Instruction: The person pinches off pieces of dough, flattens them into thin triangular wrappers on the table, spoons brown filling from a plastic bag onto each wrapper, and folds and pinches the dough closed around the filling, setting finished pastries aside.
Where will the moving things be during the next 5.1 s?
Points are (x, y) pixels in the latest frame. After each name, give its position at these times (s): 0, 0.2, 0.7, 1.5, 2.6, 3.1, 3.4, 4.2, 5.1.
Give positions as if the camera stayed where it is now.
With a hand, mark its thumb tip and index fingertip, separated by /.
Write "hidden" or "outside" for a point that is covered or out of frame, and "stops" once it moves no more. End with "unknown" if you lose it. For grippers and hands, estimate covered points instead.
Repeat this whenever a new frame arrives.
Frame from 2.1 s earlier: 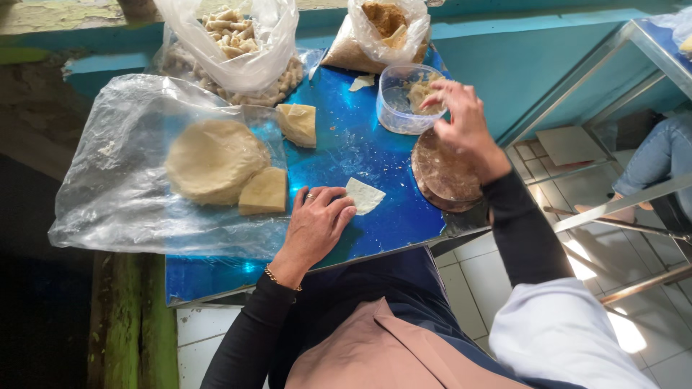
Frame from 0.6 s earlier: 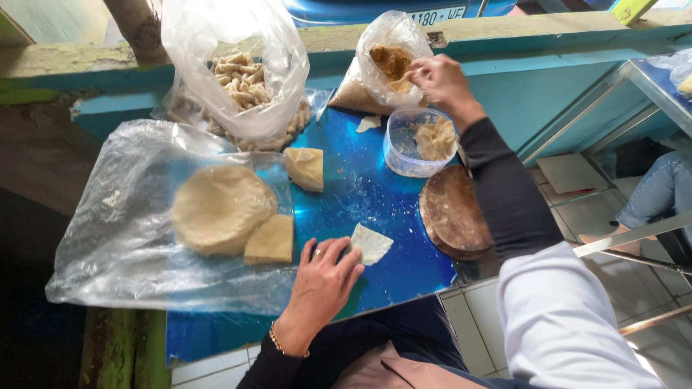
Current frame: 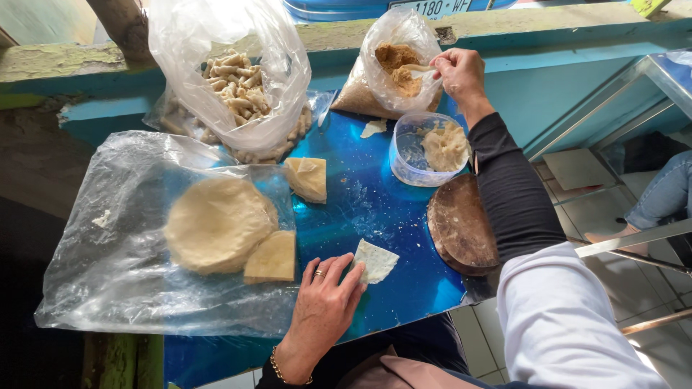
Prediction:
small cream plastic spoon: (419, 71) (423, 72) (419, 88) (385, 242) (392, 231) (419, 73) (417, 77) (412, 90) (412, 90)
left hand: (362, 287)/(361, 265) (360, 286)/(360, 265) (359, 286)/(360, 268) (359, 273)/(370, 251) (352, 271)/(356, 258) (354, 276)/(350, 269) (354, 281)/(344, 279) (354, 265)/(346, 266) (361, 275)/(361, 270)
right hand: (437, 58)/(432, 63) (443, 58)/(438, 63) (444, 79)/(438, 82) (401, 230)/(392, 226) (411, 216)/(404, 217) (435, 52)/(428, 60) (405, 88)/(407, 68) (386, 254)/(393, 249) (375, 281)/(370, 262)

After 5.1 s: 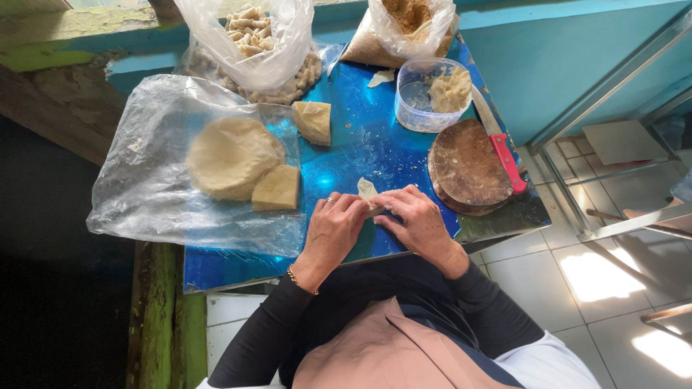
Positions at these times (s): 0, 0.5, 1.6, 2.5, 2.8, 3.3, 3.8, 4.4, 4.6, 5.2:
triangular dough wrapper: (369, 198) (365, 189) (366, 186) (365, 189) (367, 183) (364, 172) outside hidden hidden hidden
triangular dough wrapper: hidden hidden hidden hidden hidden hidden hidden hidden (320, 111) (378, 185)
left hand: (365, 214)/(365, 208) (361, 200)/(361, 198) (361, 190)/(355, 187) (361, 188)/(361, 187) (362, 188)/(360, 187) (357, 173)/(354, 175) (362, 182)/(353, 188) (361, 180)/(351, 185) (359, 178)/(351, 183) (371, 188)/(371, 167)
right hand: (378, 220)/(374, 201) (368, 201)/(370, 193) (372, 199)/(373, 193) (372, 194)/(368, 186) (374, 187)/(370, 182) (368, 186)/(364, 162) outside (327, 113)/(330, 108) (330, 100)/(331, 103) (381, 167)/(378, 165)

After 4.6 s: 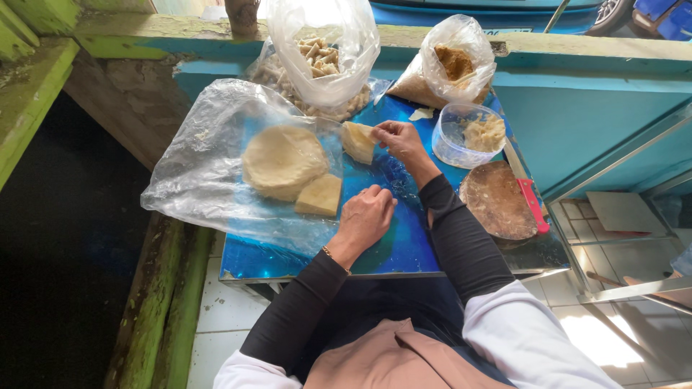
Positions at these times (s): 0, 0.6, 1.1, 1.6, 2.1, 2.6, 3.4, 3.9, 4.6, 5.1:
triangular dough wrapper: (362, 136) (417, 209) (407, 216) stops
left hand: (395, 201)/(386, 205) (407, 211)/(409, 192) (393, 235)/(394, 233) (396, 234)/(393, 230) (398, 233)/(394, 230) (399, 233)/(394, 231) (399, 235)/(395, 232) (395, 228)/(390, 226) (393, 226)/(388, 226) (390, 226)/(387, 226)
right hand: (372, 128)/(371, 131) (419, 193)/(415, 191) (429, 231)/(416, 222) (492, 158)/(488, 150) (485, 164)/(485, 148) (495, 156)/(496, 141) (495, 158)/(501, 140) (492, 161)/(496, 152) (468, 186)/(447, 171) (436, 205)/(415, 194)

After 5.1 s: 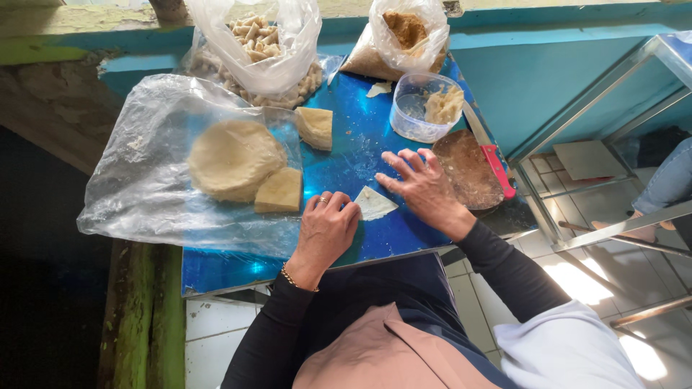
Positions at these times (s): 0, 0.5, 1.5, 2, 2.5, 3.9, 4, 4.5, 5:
small cream plastic spoon: hidden hidden (429, 40) (428, 41) (390, 183) (390, 189) (398, 177) (418, 49) (410, 42)
left hand: (356, 213)/(353, 214) (357, 216)/(352, 218) (363, 229)/(356, 226) (361, 224)/(355, 224) (348, 213)/(351, 198) (347, 208)/(349, 200) (348, 208)/(346, 204) (353, 218)/(347, 216) (352, 217)/(346, 216)
right hand: (401, 186)/(379, 177) (432, 179)/(413, 178) (450, 35)/(449, 38) (450, 40)/(448, 46) (415, 175)/(414, 174) (416, 190)/(413, 185) (426, 177)/(422, 176) (435, 29)/(432, 33) (394, 190)/(397, 188)

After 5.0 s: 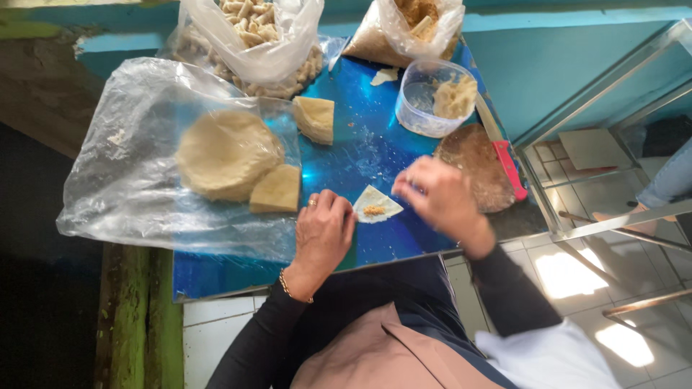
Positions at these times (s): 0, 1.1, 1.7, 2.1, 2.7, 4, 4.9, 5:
triangular dough wrapper: (375, 206) (375, 203) (369, 201) (366, 194) (367, 192) (369, 188) (573, 110) (630, 89)
left hand: (353, 215)/(347, 214) (365, 217)/(363, 205) (361, 218)/(363, 202) (362, 207)/(353, 195) (359, 193)/(358, 189) (363, 193)/(360, 186) (362, 163)/(365, 173) (364, 164)/(366, 174)
right hand: (398, 187)/(402, 185) (389, 208)/(394, 195) (373, 221)/(374, 203) (364, 203)/(363, 197) (368, 201)/(371, 198) (373, 187)/(376, 184) (488, 113)/(492, 109) (552, 94)/(572, 91)

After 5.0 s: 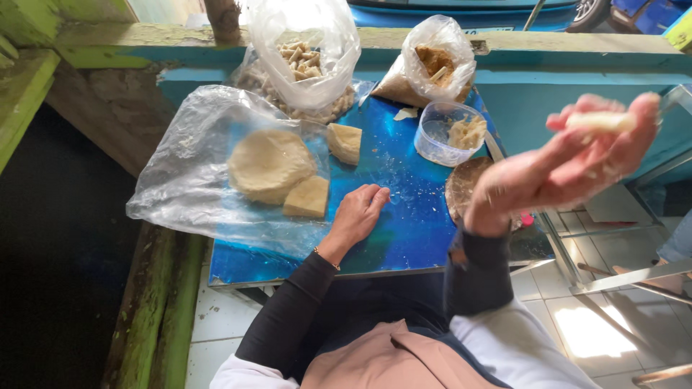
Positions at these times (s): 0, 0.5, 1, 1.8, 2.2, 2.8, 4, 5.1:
triangular dough wrapper: hidden hidden hidden hidden hidden (342, 137) (389, 216) (394, 219)
left hand: (385, 189)/(386, 199) (387, 197)/(377, 201) (386, 195)/(377, 199) (326, 153)/(333, 138) (328, 154)/(333, 145) (331, 152)/(337, 143) (375, 237)/(380, 230) (375, 235)/(378, 223)
right hand: (544, 128)/(560, 126) (344, 145)/(351, 137) (349, 141)/(352, 136) (342, 138)/(343, 134) (343, 140)/(346, 138) (340, 133)/(342, 129) (390, 242)/(387, 227) (485, 154)/(478, 141)

